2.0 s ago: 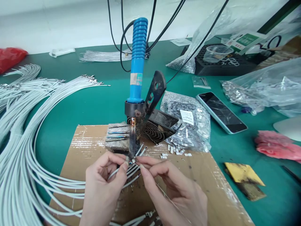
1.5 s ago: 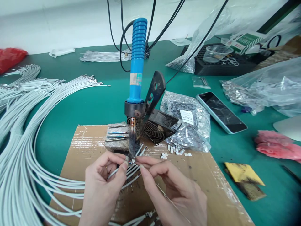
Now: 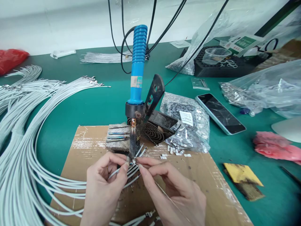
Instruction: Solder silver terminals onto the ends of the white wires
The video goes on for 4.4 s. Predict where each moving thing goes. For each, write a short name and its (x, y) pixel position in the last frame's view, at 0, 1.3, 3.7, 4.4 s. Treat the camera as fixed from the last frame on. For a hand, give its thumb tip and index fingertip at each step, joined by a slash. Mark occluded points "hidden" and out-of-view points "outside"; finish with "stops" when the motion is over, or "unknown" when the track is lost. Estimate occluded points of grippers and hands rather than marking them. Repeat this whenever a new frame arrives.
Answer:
white wire with silver terminal: (125, 166) (125, 166) (110, 185) (112, 186)
thin solder wire: (167, 196) (167, 195) (186, 193) (162, 199)
yellow cleaning sponge: (243, 174) (243, 174) (137, 166) (131, 173)
left hand: (128, 163)/(127, 168) (127, 164)/(128, 169) (118, 186)/(116, 175) (122, 171)/(129, 163)
right hand: (141, 167)/(144, 181) (142, 166)/(144, 179) (142, 160)/(141, 160) (140, 172)/(133, 171)

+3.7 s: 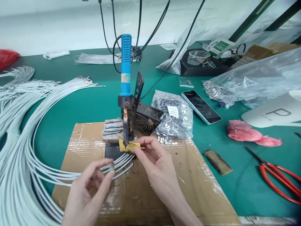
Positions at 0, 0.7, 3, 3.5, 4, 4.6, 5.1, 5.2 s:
white wire with silver terminal: (108, 171) (110, 170) (126, 202) (125, 213) (124, 225) outside (129, 223) (131, 220)
thin solder wire: (169, 167) (151, 174) hidden hidden hidden hidden outside outside
yellow cleaning sponge: (129, 147) (125, 153) (216, 162) stops
red-handled scissors: (274, 173) (274, 173) hidden hidden hidden hidden outside outside
left hand: (115, 170)/(113, 163) (118, 158)/(124, 151) (131, 202)/(133, 206) unknown
right hand: (135, 146)/(135, 146) (134, 157)/(128, 155) unknown

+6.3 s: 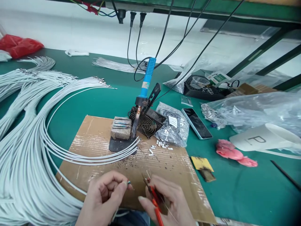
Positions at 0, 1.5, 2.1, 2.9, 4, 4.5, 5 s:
white wire with silver terminal: (126, 184) hidden (123, 191) (122, 195) (121, 188) stops
thin solder wire: (165, 204) hidden (159, 218) (158, 218) (146, 180) (155, 213) (155, 214)
red-handled scissors: (154, 200) (204, 203) (142, 203) (142, 206) (149, 200) (141, 201) (141, 201)
right hand: (139, 192)/(152, 205) (182, 173)/(193, 203) (139, 194)/(150, 211) (138, 196)/(151, 214) (142, 184)/(154, 208) (138, 190)/(147, 211) (138, 187)/(144, 209)

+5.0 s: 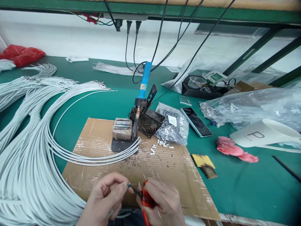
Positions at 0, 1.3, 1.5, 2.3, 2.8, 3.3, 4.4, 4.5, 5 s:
white wire with silver terminal: (127, 185) (125, 186) (125, 186) (126, 193) (127, 192) (121, 183) (130, 178) (116, 179) (128, 183)
thin solder wire: (159, 211) (158, 208) (159, 208) (158, 209) (160, 210) hidden (156, 217) (155, 208) (152, 175)
red-handled scissors: (145, 199) (145, 198) (145, 198) (146, 202) (147, 202) (176, 191) (142, 199) (189, 191) (159, 197)
left hand: (129, 179)/(130, 189) (127, 180)/(126, 190) (127, 180)/(126, 191) (129, 184)/(127, 198) (129, 185)/(129, 198) (122, 179)/(123, 187) (129, 178)/(129, 184) (119, 177)/(121, 181) (131, 178)/(132, 191)
right hand: (141, 185)/(147, 206) (143, 184)/(149, 205) (143, 185)/(150, 206) (144, 187)/(150, 210) (143, 186)/(150, 207) (158, 170)/(166, 195) (141, 182)/(150, 203) (172, 174)/(182, 205) (147, 181)/(163, 203)

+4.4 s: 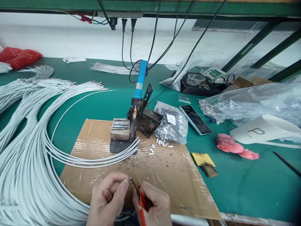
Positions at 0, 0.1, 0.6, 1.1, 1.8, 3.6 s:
white wire with silver terminal: (128, 180) (114, 182) (126, 185) (120, 194) (121, 195) (124, 184)
thin solder wire: (156, 218) (155, 209) (152, 175) (157, 212) (159, 213) hidden
red-handled scissors: (142, 201) (188, 191) (158, 198) (142, 205) (144, 208) (158, 192)
left hand: (126, 180)/(128, 186) (116, 179)/(119, 183) (128, 181)/(131, 193) (120, 191)/(118, 200) (123, 187)/(123, 200) (121, 176)/(130, 174)
right hand: (140, 183)/(149, 205) (171, 175)/(182, 206) (146, 182)/(163, 205) (139, 195)/(151, 207) (140, 197)/(152, 206) (150, 196)/(163, 209)

